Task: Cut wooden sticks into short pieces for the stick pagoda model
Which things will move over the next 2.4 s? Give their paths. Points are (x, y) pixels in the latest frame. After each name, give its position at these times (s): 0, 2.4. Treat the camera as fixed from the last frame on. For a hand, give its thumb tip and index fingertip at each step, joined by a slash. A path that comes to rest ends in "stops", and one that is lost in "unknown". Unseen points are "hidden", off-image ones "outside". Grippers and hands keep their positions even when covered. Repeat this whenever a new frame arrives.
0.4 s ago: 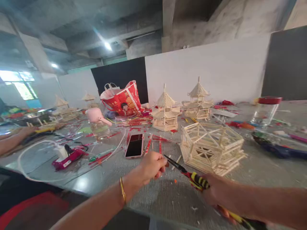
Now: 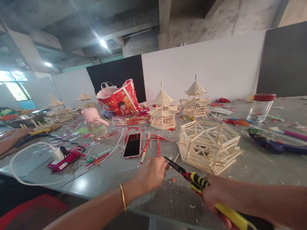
yellow and black snips: (197, 181) (216, 162)
left hand: (166, 164)/(166, 172) (176, 144)/(171, 148)
right hand: (211, 206)/(209, 207) (199, 176)/(196, 176)

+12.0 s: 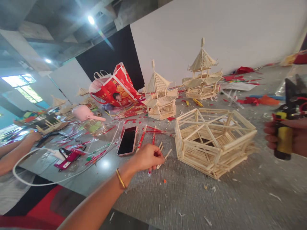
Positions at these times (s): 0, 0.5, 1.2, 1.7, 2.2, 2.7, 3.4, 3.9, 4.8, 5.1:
yellow and black snips: hidden hidden (189, 193) (180, 173) (184, 170) (190, 173) (190, 171) (189, 170) (188, 169) (182, 175)
long wooden stick: (164, 159) (178, 223) outside (153, 171) (158, 173) (161, 172) (162, 169) (162, 167) (159, 164) (147, 158)
left hand: (165, 161)/(162, 163) (175, 223)/(171, 218) (159, 213)/(158, 211) (156, 174)/(159, 176) (161, 173)/(160, 178) (165, 179)/(167, 180) (168, 177)/(166, 184) (168, 173)/(165, 179) (164, 172)/(161, 174) (153, 169)/(150, 172)

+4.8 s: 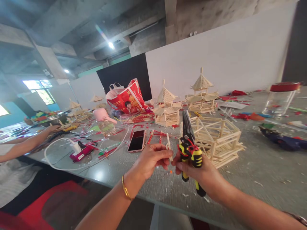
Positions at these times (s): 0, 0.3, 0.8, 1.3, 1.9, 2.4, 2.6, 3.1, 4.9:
yellow and black snips: (191, 149) (187, 154) (199, 173) (194, 173) (190, 170) (187, 167) (188, 167) (188, 171) (182, 177)
long wooden stick: (170, 147) (160, 144) (158, 148) (162, 150) (164, 149) (163, 148) (164, 147) (166, 152) (165, 156)
left hand: (174, 152)/(171, 156) (165, 151)/(162, 155) (158, 155)/(154, 157) (162, 158)/(158, 159) (163, 156)/(160, 159) (160, 153)/(159, 158) (159, 152)/(159, 158) (159, 156)/(160, 161) (164, 154)/(163, 160)
right hand: (176, 163)/(178, 160) (177, 164)/(177, 164) (202, 192)/(204, 190) (195, 182)/(194, 180) unknown

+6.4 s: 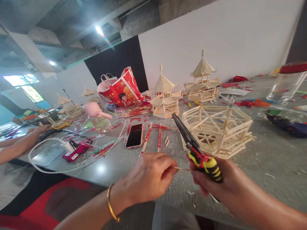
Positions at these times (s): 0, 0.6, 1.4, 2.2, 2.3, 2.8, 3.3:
yellow and black snips: (201, 160) (202, 161) (186, 151) (188, 150) (188, 149) (190, 149) (192, 149)
long wooden stick: (179, 169) (173, 169) (166, 169) (179, 174) stops
left hand: (172, 169)/(175, 171) (166, 135)/(166, 138) (174, 171)/(169, 171) (184, 173)/(185, 178) (185, 173)/(184, 178) (188, 176)/(183, 179) (189, 174)/(186, 178)
right hand: (193, 175)/(196, 178) (195, 177)/(194, 176) (178, 165)/(178, 161) (177, 164)/(181, 158) (179, 164)/(181, 158) (180, 165)/(183, 158) (180, 164)/(184, 159)

